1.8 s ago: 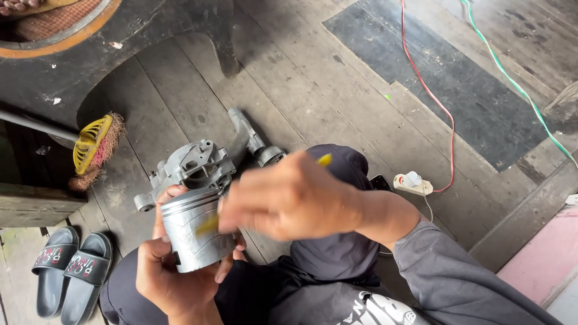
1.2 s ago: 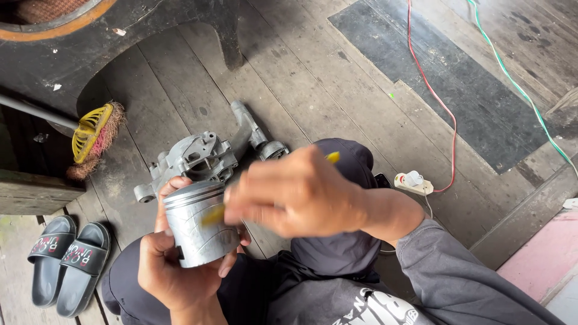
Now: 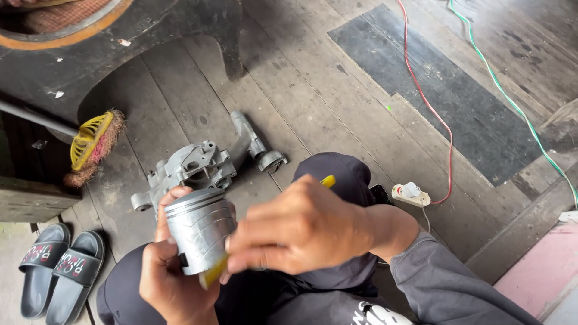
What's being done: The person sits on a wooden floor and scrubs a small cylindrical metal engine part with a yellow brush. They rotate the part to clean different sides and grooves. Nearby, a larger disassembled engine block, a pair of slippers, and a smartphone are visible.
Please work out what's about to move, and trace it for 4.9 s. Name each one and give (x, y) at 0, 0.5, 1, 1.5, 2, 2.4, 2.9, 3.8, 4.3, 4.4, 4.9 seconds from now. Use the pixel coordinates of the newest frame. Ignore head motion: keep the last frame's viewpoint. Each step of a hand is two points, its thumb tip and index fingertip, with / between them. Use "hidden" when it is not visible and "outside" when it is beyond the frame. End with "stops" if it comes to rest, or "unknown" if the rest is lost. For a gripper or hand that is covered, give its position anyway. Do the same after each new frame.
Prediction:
silver metal piston: (201, 231) (203, 238) (201, 237) (206, 231) (173, 223) (172, 216) (189, 242) (197, 242) (209, 239) (209, 234) (214, 234)
yellow toothbrush: (218, 269) (216, 274) (215, 268) (219, 278) (186, 225) (218, 229) (208, 269) (210, 289) (224, 249) (226, 274) (223, 278)
left hand: (173, 245)/(185, 189) (177, 254)/(193, 195) (171, 249)/(189, 192) (178, 246)/(191, 191) (162, 241)/(168, 183) (146, 244)/(156, 181) (144, 245)/(180, 186) (154, 241)/(194, 186) (163, 239)/(203, 185) (164, 233)/(203, 181) (176, 232)/(212, 183)
right hand: (232, 262)/(243, 248) (232, 265)/(243, 250) (230, 261)/(240, 247) (235, 270)/(241, 257) (193, 217)/(211, 196) (203, 257)/(204, 238) (217, 263)/(225, 254) (226, 267)/(235, 255) (232, 249)/(235, 239) (237, 264)/(241, 257) (229, 272)/(237, 261)

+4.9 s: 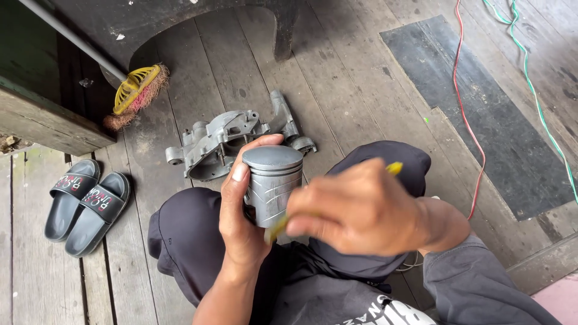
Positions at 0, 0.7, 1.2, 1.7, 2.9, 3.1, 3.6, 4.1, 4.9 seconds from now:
silver metal piston: (273, 185) (276, 185) (271, 183) (270, 186) (265, 184) (262, 182) (247, 150) (238, 139) (248, 177)
yellow toothbrush: (281, 225) (289, 213) (281, 219) (314, 178) (310, 182) (319, 163) (295, 145) (283, 134) (260, 214)
left hand: (242, 174)/(278, 138) (249, 174)/(280, 140) (238, 171)/(273, 137) (235, 171)/(274, 138) (229, 168)/(271, 135) (226, 169)/(266, 133) (212, 127)/(258, 106) (190, 115)/(246, 88) (213, 155)/(251, 132)
right hand: (287, 221)/(297, 213) (296, 218)/(301, 208) (289, 219)/(293, 207) (294, 189)/(303, 175) (288, 190)/(298, 179) (297, 169)/(306, 155) (267, 155)/(271, 141) (259, 149)/(269, 138) (269, 213)/(272, 202)

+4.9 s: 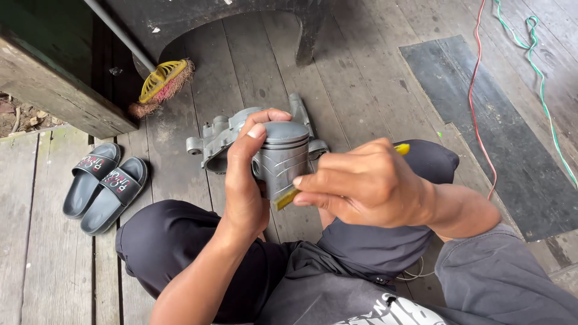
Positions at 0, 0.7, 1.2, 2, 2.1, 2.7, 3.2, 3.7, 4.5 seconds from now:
silver metal piston: (282, 160) (286, 169) (291, 169) (292, 167) (294, 168) (291, 168) (296, 172) stops
yellow toothbrush: (291, 195) (325, 156) (313, 187) (310, 206) (356, 158) (352, 156) (322, 187) (311, 208) (314, 199)
left hand: (256, 134)/(288, 119) (260, 145)/(294, 125) (267, 147)/(297, 123) (268, 144)/(297, 123) (269, 143)/(299, 122) (262, 143)/(296, 122) (271, 146)/(303, 127) stops
right hand: (298, 196)/(304, 184) (325, 161)/(339, 151) (320, 192)/(328, 176) (316, 206)/(330, 200) (333, 163)/(348, 153) (329, 164)/(342, 149) (321, 192)/(327, 181) (317, 210)/(321, 198) (315, 203)/(319, 192)

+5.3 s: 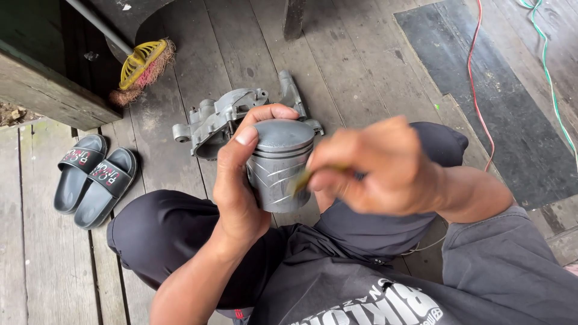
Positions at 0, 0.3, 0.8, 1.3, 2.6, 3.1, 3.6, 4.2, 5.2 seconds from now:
silver metal piston: (280, 165) (278, 164) (275, 162) (274, 157) (287, 148) (284, 144) (275, 143) (277, 148) (275, 156)
yellow toothbrush: (312, 173) (308, 170) (334, 143) (291, 207) (334, 140) (322, 163) (316, 177) (316, 174) (332, 146)
left hand: (246, 135)/(291, 115) (243, 136)/(287, 114) (241, 133)/(284, 112) (243, 133)/(278, 110) (271, 131)/(278, 105) (277, 131)/(274, 103) (279, 129)/(268, 102) (280, 139)/(273, 109) (266, 132)/(284, 124)
right hand: (307, 186)/(314, 167) (305, 177)/(314, 159) (312, 153)/(322, 139) (298, 203)/(304, 196) (316, 149)/(325, 136) (308, 173)/(311, 163) (308, 186)/(310, 174) (314, 183)/(313, 171) (314, 157)/(320, 141)

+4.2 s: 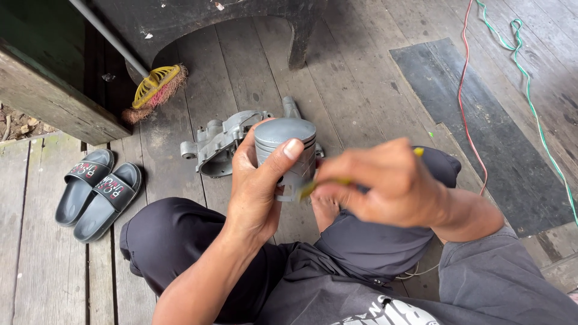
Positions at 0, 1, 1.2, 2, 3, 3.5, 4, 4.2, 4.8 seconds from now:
silver metal piston: (289, 159) (287, 166) (283, 163) (287, 159) (309, 173) (299, 176) (290, 179) (275, 171) (292, 180)
yellow toothbrush: (325, 183) (340, 158) (328, 182) (354, 154) (353, 155) (358, 174) (344, 177) (336, 189) (340, 188)
left hand: (293, 150)/(286, 124) (280, 143)/(295, 138) (271, 140)/(285, 136) (325, 185)/(296, 128) (332, 189)/(315, 136) (336, 201)/(315, 139) (280, 159)/(303, 136) (260, 148)/(287, 123) (294, 158)/(311, 142)
right hand: (322, 192)/(322, 179) (323, 168)/(330, 153) (314, 194)/(320, 182) (331, 167)/(339, 147) (332, 163)/(337, 151) (339, 188)/(342, 173) (325, 190)/(329, 165) (319, 205)/(319, 190) (322, 205)/(325, 190)

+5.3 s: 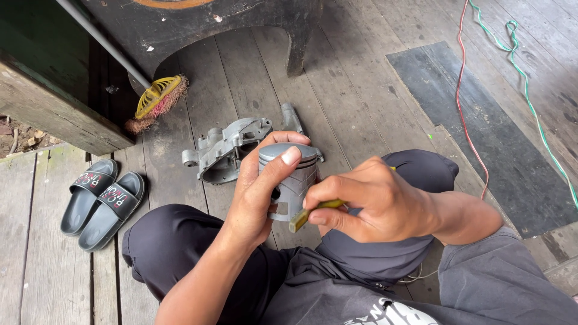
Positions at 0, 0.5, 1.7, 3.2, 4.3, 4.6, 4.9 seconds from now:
silver metal piston: (289, 182) (291, 185) (286, 181) (289, 184) (292, 207) stops
yellow toothbrush: (325, 205) (342, 171) (333, 182) (334, 192) (335, 186) (338, 181) (340, 179)
left hand: (291, 158)/(308, 143) (293, 158)/(311, 147) (282, 153)/(303, 142) (281, 155)/(305, 151) (283, 177)/(311, 174) (286, 177)/(315, 179) (284, 177)/(314, 172)
right hand: (312, 221)/(314, 208) (324, 185)/(324, 168) (316, 194)/(318, 180) (323, 204)/(318, 187) (325, 197)/(324, 184) (326, 192)/(327, 177) (329, 187)/(330, 175)

